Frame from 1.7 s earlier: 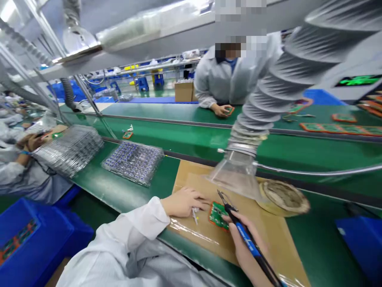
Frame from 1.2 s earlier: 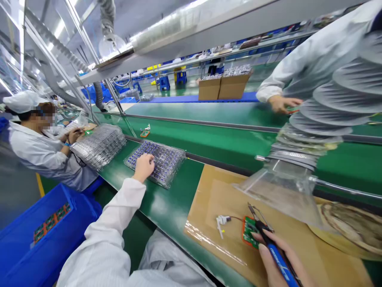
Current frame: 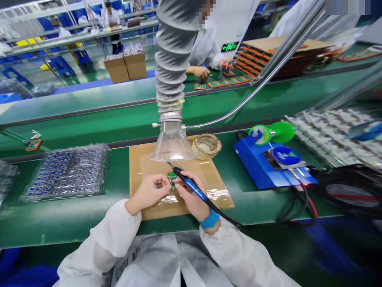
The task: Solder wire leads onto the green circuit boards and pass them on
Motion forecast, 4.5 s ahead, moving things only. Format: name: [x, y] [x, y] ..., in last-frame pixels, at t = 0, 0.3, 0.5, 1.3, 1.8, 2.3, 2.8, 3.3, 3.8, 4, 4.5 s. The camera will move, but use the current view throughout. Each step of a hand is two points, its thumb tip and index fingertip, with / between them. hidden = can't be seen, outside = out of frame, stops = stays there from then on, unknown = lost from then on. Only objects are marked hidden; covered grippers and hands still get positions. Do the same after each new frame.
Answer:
blue and black soldering iron: [194, 187] [192, 186] [190, 187] [211, 201] [207, 200] [206, 200] [208, 200] [215, 201] [216, 194] [216, 194] [215, 197]
green circuit board with orange rim: [174, 179] [174, 173] [176, 170] [172, 167] [170, 166] [171, 166] [172, 166] [172, 165] [173, 168] [164, 168] [116, 141]
left hand: [173, 187]/[168, 190] [173, 186]/[171, 190] [171, 183]/[170, 187] [165, 179]/[164, 183] [165, 179]/[164, 183] [165, 179]/[164, 183] [165, 179]/[164, 183] [165, 179]/[164, 183] [166, 182]/[162, 184] [161, 179]/[158, 181] [125, 145]/[125, 146]
right hand: [176, 183]/[179, 175] [176, 183]/[179, 176] [176, 183]/[178, 176] [195, 193]/[194, 190] [194, 194]/[192, 191] [193, 193]/[193, 191] [194, 193]/[194, 191] [199, 193]/[199, 189] [203, 186]/[203, 184] stops

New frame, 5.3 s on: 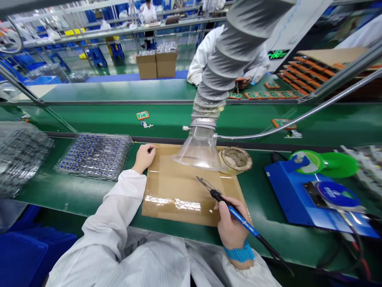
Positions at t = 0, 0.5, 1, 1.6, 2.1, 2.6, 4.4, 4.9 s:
blue and black soldering iron: [232, 210] [233, 211] [234, 211] [233, 208] [277, 205] [262, 185] [254, 186] [254, 186]
left hand: [154, 149]/[157, 149] [100, 154]/[101, 153] [100, 146]/[101, 148] [172, 167]/[171, 167] [172, 167]/[169, 171] [173, 167]/[170, 171] [248, 258]/[249, 249] [230, 256]/[245, 250]
right hand: [222, 201]/[222, 198] [221, 201]/[223, 200] [220, 200]/[221, 199] [221, 197]/[220, 196] [273, 193]/[262, 187] [256, 173]/[251, 167] unknown

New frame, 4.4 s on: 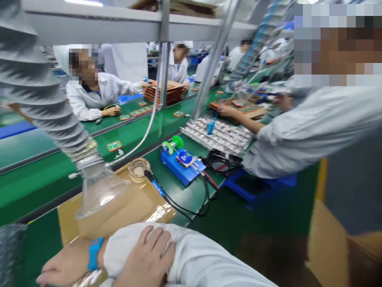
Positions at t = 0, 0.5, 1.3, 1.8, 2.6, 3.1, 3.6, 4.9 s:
green circuit board with orange rim: [114, 146] [114, 146] [114, 146] [114, 146] [114, 146] [37, 189] [36, 264] [90, 238]
left hand: [174, 256]/[174, 244] [171, 266]/[175, 246] [175, 276]/[174, 245] [177, 275]/[178, 248] [79, 183]/[79, 186] [71, 184]/[68, 190] [89, 237]/[76, 248] [111, 243]/[115, 243]

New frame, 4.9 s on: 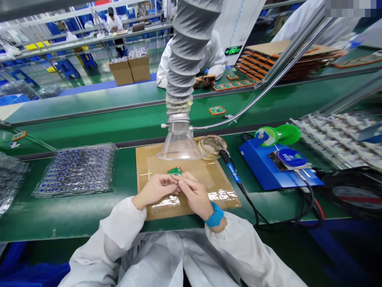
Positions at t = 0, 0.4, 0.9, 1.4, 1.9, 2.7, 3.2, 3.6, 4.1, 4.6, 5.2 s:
blue and black soldering iron: [232, 168] [232, 168] [232, 168] [232, 168] [242, 169] [209, 194] [209, 193] [208, 193] [208, 194] [213, 195] [232, 192]
left hand: [181, 186]/[178, 189] [179, 181]/[176, 185] [180, 182]/[178, 186] [170, 178]/[170, 183] [168, 178]/[167, 183] [168, 179]/[167, 183] [168, 179]/[167, 183] [168, 178]/[167, 183] [168, 179]/[167, 183] [167, 179]/[166, 183] [164, 181]/[163, 183]
right hand: [178, 180]/[170, 176] [178, 181]/[175, 181] [180, 180]/[179, 185] [192, 175]/[193, 178] [237, 159]/[237, 157] [192, 189]/[192, 185] [192, 187]/[192, 185] [191, 187]/[192, 185] [190, 188]/[192, 186] [195, 188]/[196, 185] [216, 182]/[217, 182]

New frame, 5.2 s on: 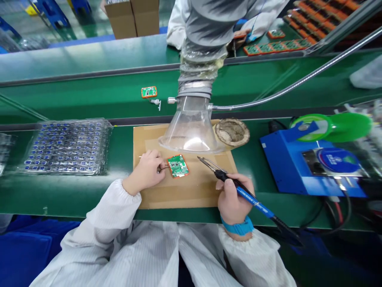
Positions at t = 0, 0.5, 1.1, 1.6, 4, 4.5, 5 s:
blue and black soldering iron: [244, 193] [237, 194] [235, 194] [235, 195] [187, 184] hidden hidden
green circuit board with orange rim: [178, 166] [123, 110] [24, 108] stops
green circuit board with orange rim: [149, 92] [149, 92] [131, 97] [118, 104] [176, 178] stops
left hand: [162, 170]/[162, 172] [114, 108]/[110, 104] [135, 109]/[130, 109] [128, 114]/[123, 114] [64, 145]/[70, 146] [181, 205]/[180, 192] [183, 193]/[179, 191]
right hand: [226, 179]/[226, 179] [218, 180]/[218, 179] [217, 180]/[217, 180] [217, 181]/[218, 180] [178, 182]/[180, 173] unknown

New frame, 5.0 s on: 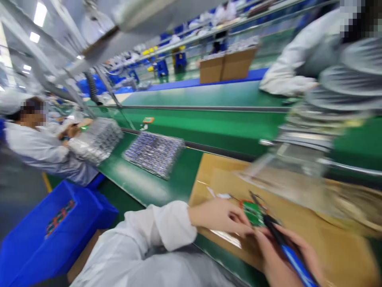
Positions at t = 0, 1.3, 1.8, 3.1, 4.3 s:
blue and black soldering iron: hidden [320, 277] [318, 276] outside outside
green circuit board with orange rim: [253, 214] [258, 211] [259, 211] [259, 211] [209, 120]
left hand: [257, 238]/[248, 234] [238, 203]/[236, 208] [237, 202]/[235, 206] [237, 202]/[235, 205] [215, 167]/[217, 161]

